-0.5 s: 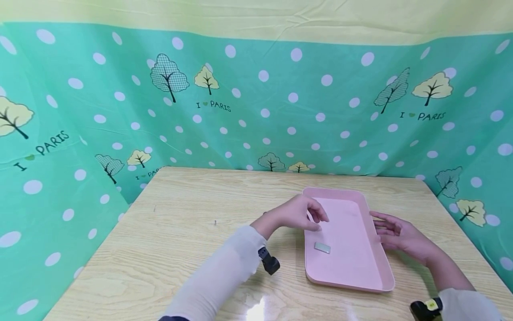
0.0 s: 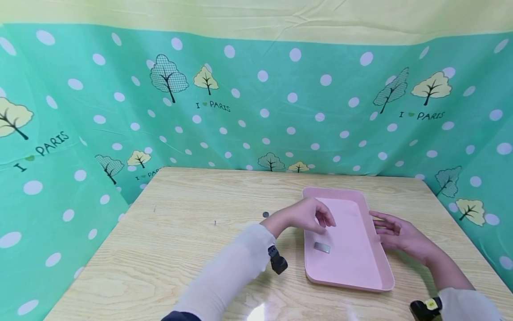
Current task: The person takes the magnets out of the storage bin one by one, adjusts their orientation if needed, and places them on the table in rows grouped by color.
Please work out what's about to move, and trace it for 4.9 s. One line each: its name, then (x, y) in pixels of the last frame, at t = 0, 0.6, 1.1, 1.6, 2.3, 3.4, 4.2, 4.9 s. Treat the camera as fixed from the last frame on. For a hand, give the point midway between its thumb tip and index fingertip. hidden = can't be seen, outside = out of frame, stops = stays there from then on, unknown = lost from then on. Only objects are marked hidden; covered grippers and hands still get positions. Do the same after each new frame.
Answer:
rectangular silver magnet: (322, 248) (322, 248) (322, 248) (322, 248) (332, 243) (334, 241) (339, 241) (340, 240)
left hand: (328, 231) (332, 235) (330, 239) (329, 244) (331, 246) (329, 243) (337, 241) (337, 238)

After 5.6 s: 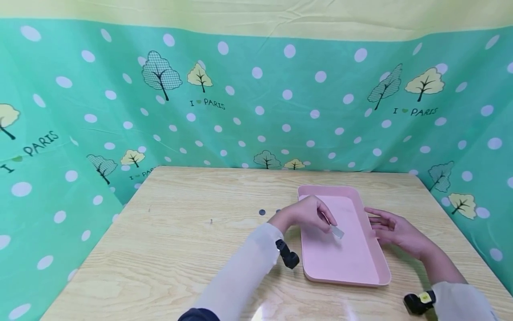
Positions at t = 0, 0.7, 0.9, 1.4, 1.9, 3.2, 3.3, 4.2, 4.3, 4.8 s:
rectangular silver magnet: (337, 232) (327, 228) (323, 227) (311, 226) (297, 229) (283, 231) stops
left hand: (331, 231) (322, 227) (318, 226) (305, 225) (291, 229) (278, 234) (277, 234) (277, 235) (277, 232) (286, 224)

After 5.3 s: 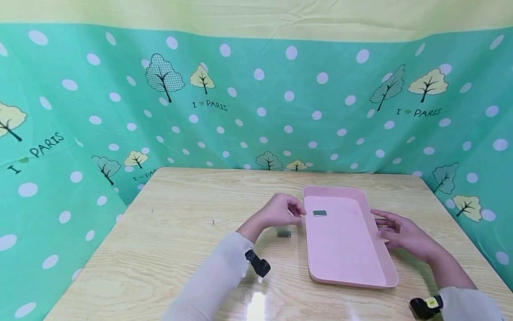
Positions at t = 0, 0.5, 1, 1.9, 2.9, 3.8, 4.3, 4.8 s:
rectangular silver magnet: (320, 213) (320, 213) hidden hidden (329, 218) (335, 225) (335, 226) (340, 217)
left hand: (301, 221) (318, 217) (326, 212) (326, 214) (326, 221) (332, 229) (332, 228) (335, 219)

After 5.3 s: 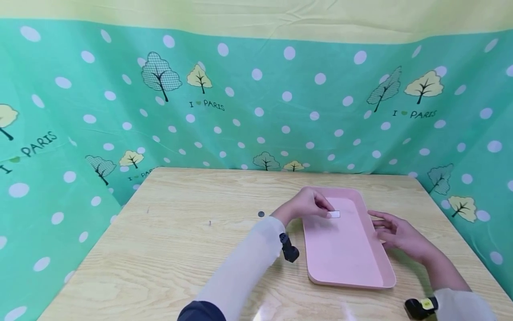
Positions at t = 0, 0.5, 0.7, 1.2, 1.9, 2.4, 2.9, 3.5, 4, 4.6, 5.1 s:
rectangular silver magnet: (333, 214) (328, 213) (324, 214) (310, 214) (288, 216) (274, 221) (262, 226) (251, 233) stops
left hand: (331, 216) (324, 215) (321, 215) (307, 216) (284, 217) (270, 223) (258, 228) (246, 235) stops

